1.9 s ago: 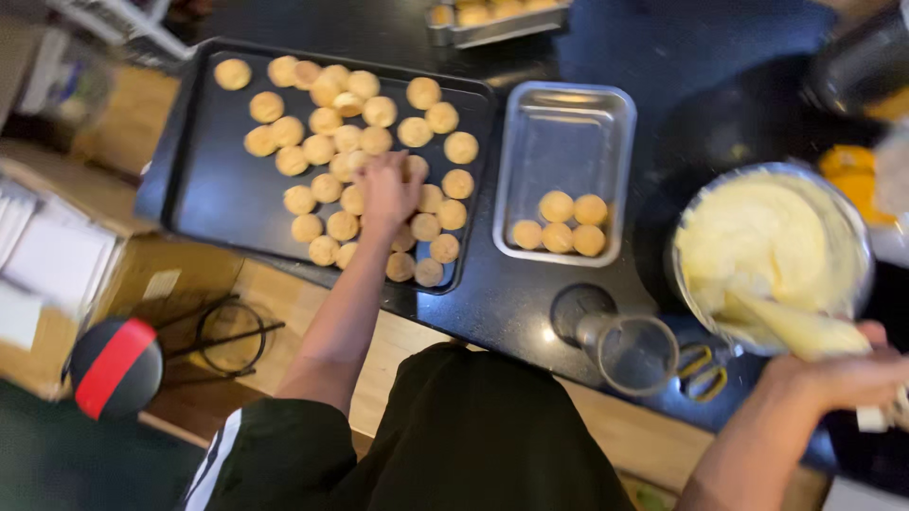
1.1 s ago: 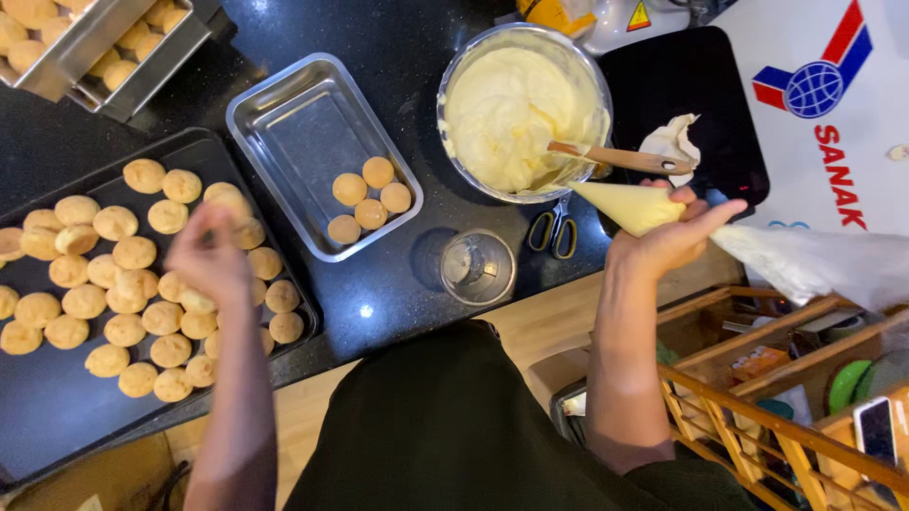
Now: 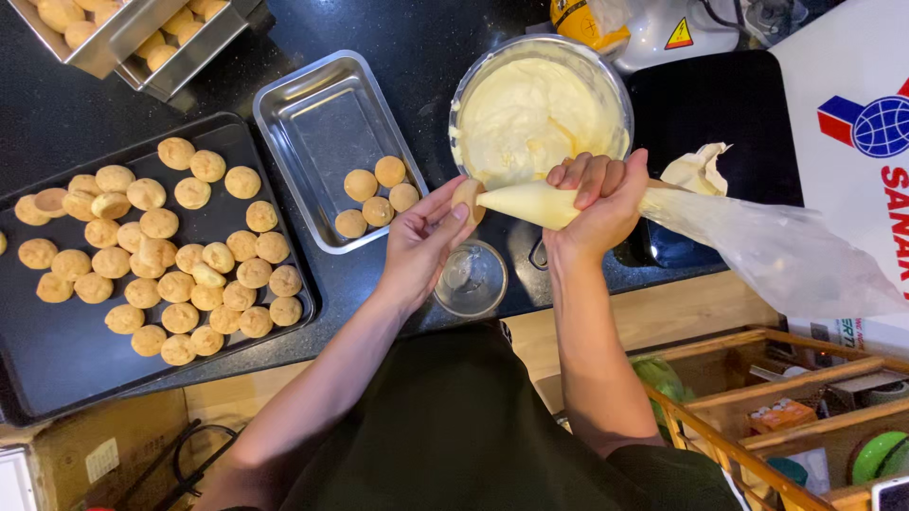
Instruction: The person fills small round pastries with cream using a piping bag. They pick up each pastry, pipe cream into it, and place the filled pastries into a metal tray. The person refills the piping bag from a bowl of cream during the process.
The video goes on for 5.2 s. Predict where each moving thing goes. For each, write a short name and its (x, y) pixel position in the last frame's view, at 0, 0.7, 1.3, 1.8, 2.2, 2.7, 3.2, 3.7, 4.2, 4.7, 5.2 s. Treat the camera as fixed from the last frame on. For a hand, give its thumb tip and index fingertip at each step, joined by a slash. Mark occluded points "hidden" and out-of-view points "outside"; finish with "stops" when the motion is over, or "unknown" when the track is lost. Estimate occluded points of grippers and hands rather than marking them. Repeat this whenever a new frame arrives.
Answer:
plastic piping bag: (625, 206) (662, 205) (669, 206) (663, 222) (672, 249) (635, 207) (608, 180) (579, 171) (493, 200) (520, 221) (533, 225)
small round pastry: (466, 199) (504, 190) (517, 191) (508, 185) (444, 188) (339, 204) (323, 213) stops
small round pastry: (209, 275) (209, 275) (209, 275) (209, 275) (209, 275) (209, 275) (205, 278) (200, 280) (279, 239) (362, 236) (385, 233)
left hand: (460, 211)/(462, 178) (498, 203)/(499, 171) (517, 204)/(514, 174) (498, 191)/(505, 170) (427, 195)/(431, 176) (349, 215)/(346, 206) (208, 287)/(185, 274) (216, 281)/(195, 273) (260, 253)/(266, 234) (347, 255)/(352, 214) (380, 252)/(381, 213)
right hand: (651, 150)/(613, 205) (685, 153)/(646, 200) (700, 165)/(660, 203) (690, 183)/(648, 212) (714, 227)/(665, 236) (697, 193)/(658, 213) (644, 167)/(633, 179) (629, 150)/(613, 174) (523, 148)/(495, 184) (524, 159)/(498, 220) (536, 168)/(509, 228)

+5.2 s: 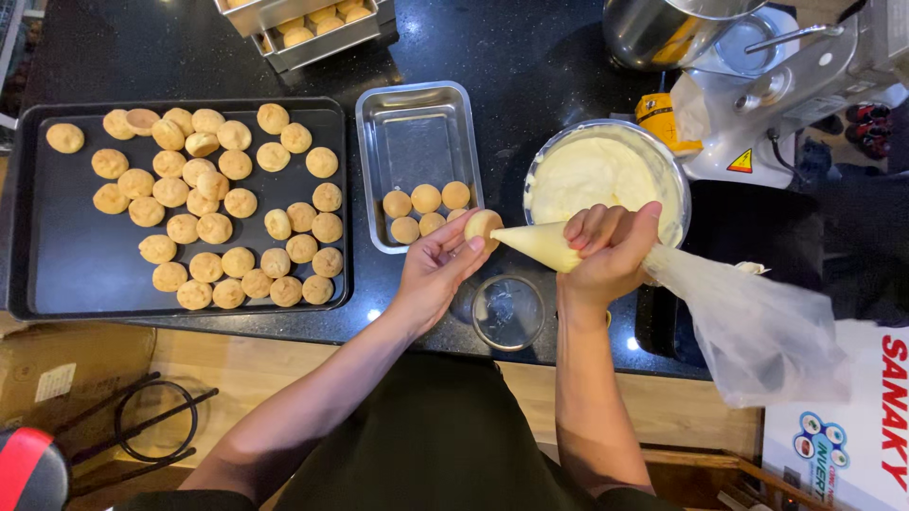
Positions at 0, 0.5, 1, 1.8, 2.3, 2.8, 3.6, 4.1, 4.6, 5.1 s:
plastic piping bag: (639, 255) (670, 267) (711, 283) (721, 308) (731, 297) (744, 320) (730, 359) (752, 260) (652, 131) (671, 201)
small round pastry: (483, 229) (517, 227) (554, 232) (563, 231) (568, 242) (572, 243) (473, 176) (445, 169) stops
left hand: (476, 243)/(482, 211) (513, 240)/(517, 210) (554, 239)/(556, 214) (561, 231)/(570, 220) (576, 251)/(575, 227) (582, 247)/(581, 232) (494, 183)/(481, 165) (508, 172)/(516, 131) (710, 127)/(729, 144) (711, 220)/(715, 180)
right hand: (661, 208)/(612, 254) (689, 220)/(643, 264) (743, 243)/(690, 275) (744, 280)/(701, 293) (763, 260)/(707, 290) (779, 293)/(729, 306) (772, 343)/(714, 334) (714, 220)/(697, 224) (641, 189)/(630, 165) (661, 216)/(649, 209)

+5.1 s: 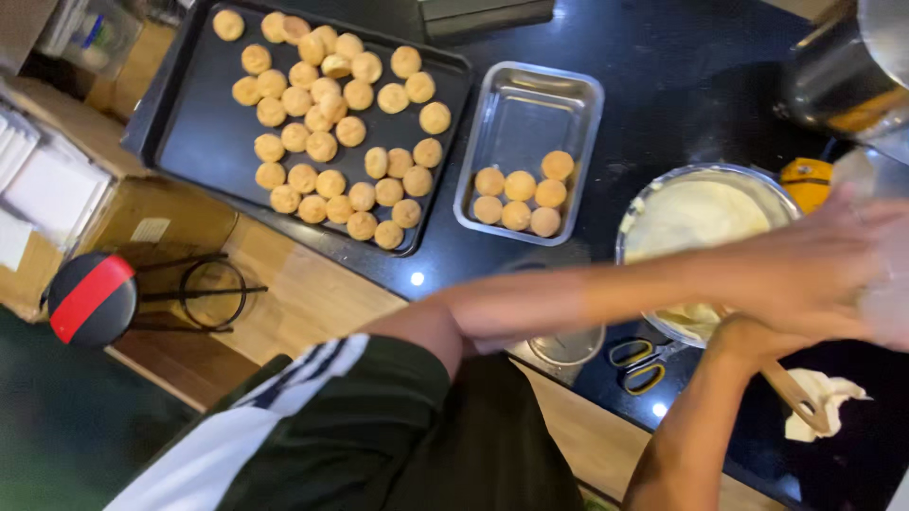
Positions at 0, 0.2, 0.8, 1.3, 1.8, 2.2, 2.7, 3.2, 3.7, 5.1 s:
plastic piping bag: (831, 277) (797, 318) (774, 340) (774, 361) (799, 428) (835, 375) (810, 330) (835, 345) (858, 366) outside
small round pastry: (358, 95) (358, 95) (383, 85) (398, 92) (397, 89) (602, 204) (610, 224) (637, 245) (664, 252) (654, 226)
left hand: (885, 315)/outside (652, 163)/(668, 121) (387, 91)/(375, 68) (401, 91)/(395, 77) (402, 85)/(396, 71) (580, 191)/(604, 184) (596, 218)/(617, 204) (631, 239)/(649, 228) (662, 248)/(679, 238) (654, 219)/(664, 212)
right hand: (804, 289)/(792, 276) (816, 319)/(794, 316) (852, 350)/(791, 354) (849, 394)/(790, 368) (858, 433)/(791, 385) (891, 364)/(799, 345) (863, 293)/(760, 301) (880, 291)/(779, 320) (902, 313)/(802, 336) outside/(865, 387)

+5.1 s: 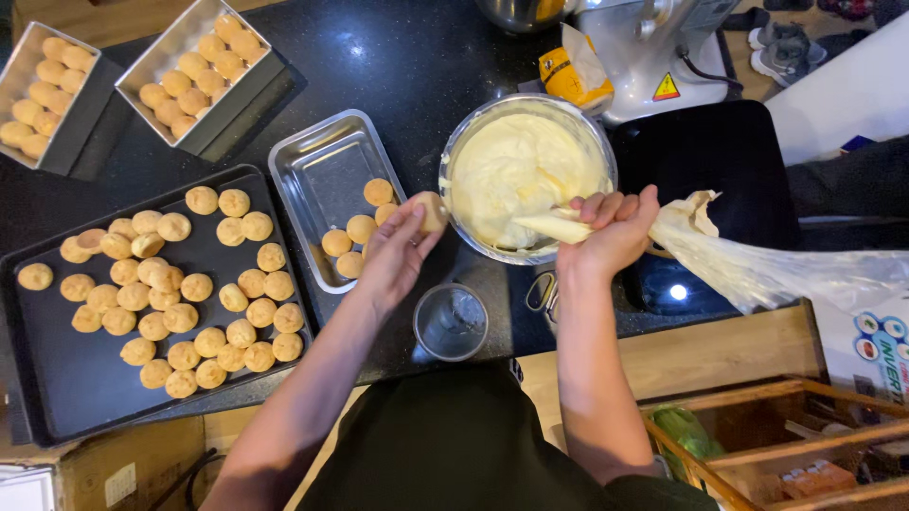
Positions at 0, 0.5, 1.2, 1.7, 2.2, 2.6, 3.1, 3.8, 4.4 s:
plastic piping bag: (662, 231) (657, 247) (611, 225) (571, 205) (550, 195) (534, 225) (517, 241) (489, 267) (517, 255)
small round pastry: (428, 213) (421, 175) (353, 198) (344, 204) stops
small round pastry: (210, 341) (210, 341) (210, 341) (213, 336) (216, 331) (221, 276) (372, 256) (394, 262) (402, 263)
left hand: (418, 211)/(427, 198) (425, 176)/(417, 159) (354, 202)/(338, 178) (196, 337)/(173, 331) (218, 333)/(209, 329) (220, 288)/(218, 281) (337, 267)/(354, 239) (373, 276)/(387, 248) (378, 275)/(395, 250)
right hand: (656, 190)/(623, 228) (653, 201)/(622, 242) (658, 193)/(633, 228) (607, 176)/(584, 211) (559, 152)/(516, 176) (516, 171)/(492, 218) (511, 192)/(464, 241) (437, 213)/(439, 265) (504, 206)/(454, 239)

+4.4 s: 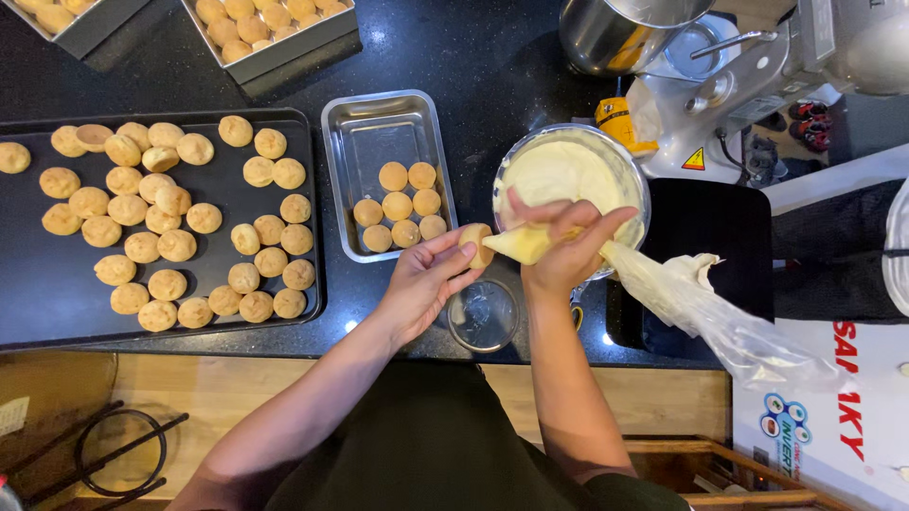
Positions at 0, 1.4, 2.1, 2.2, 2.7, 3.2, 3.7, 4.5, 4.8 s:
plastic piping bag: (618, 258) (642, 268) (704, 324) (689, 326) (508, 352) (506, 297) stops
small round pastry: (476, 244) (496, 237) (377, 168) (373, 185) (357, 188) (374, 184) stops
crumpled white tissue: (692, 271) (692, 271) (692, 271) (692, 271) (692, 271) (692, 271) (710, 278) (732, 373) (785, 421)
left hand: (468, 247)/(481, 230) (499, 246)/(502, 224) (391, 187)/(382, 156) (380, 196)/(382, 166) (368, 192)/(381, 165) (349, 233)/(351, 194) (392, 322)/(390, 286) (670, 370)/(668, 352) (702, 403)/(694, 389)
right hand: (633, 211)/(568, 229) (672, 226)/(614, 241) (741, 290)/(682, 301) (716, 286)/(661, 301) (463, 300)/(479, 294) (559, 350)/(591, 321) (715, 290)/(730, 291) (800, 426)/(723, 347) (841, 419)/(757, 327)

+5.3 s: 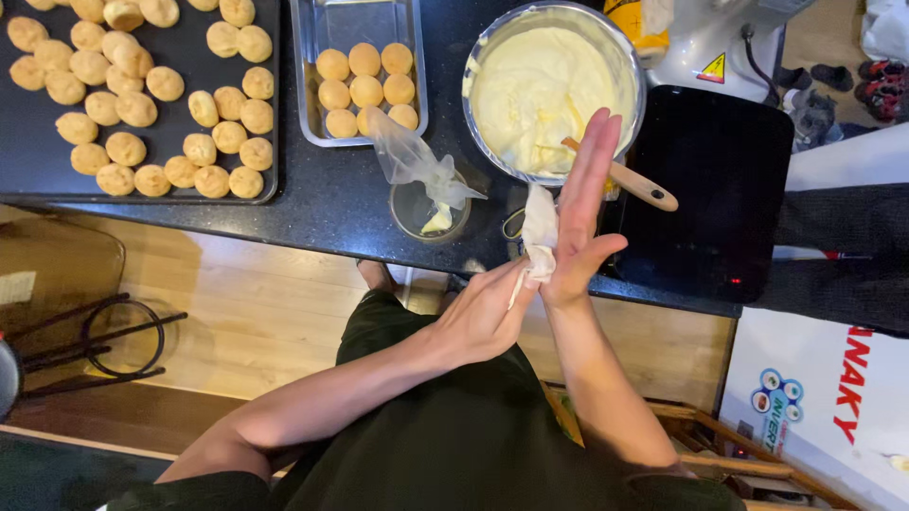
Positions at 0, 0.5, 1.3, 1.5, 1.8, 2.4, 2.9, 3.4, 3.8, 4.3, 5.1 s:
plastic piping bag: (430, 173) (430, 173) (430, 173) (430, 173) (430, 173) (430, 173) (401, 160) (439, 171) (446, 201) (438, 223) (422, 195)
crumpled white tissue: (540, 231) (452, 181) (617, 199) (646, 202) (608, 177) stops
left hand: (534, 285)/(548, 263) (466, 242)/(482, 215) (435, 293)/(443, 273) (400, 258)/(406, 243) (369, 226)/(375, 210) (446, 188)/(386, 158) (369, 185)/(364, 163) (319, 186)/(333, 192) (348, 215)/(349, 207) (332, 214)/(347, 224) (356, 188)/(366, 192)
right hand: (634, 245)/(621, 129) (622, 190)/(549, 128) (641, 219)/(627, 247) (657, 207)/(658, 198) (659, 196)/(696, 166) (578, 201)/(595, 192) (401, 108)/(396, 80) (503, 127)/(512, 117) (517, 163)/(532, 162) (536, 196)/(524, 208) (489, 193)/(484, 194)

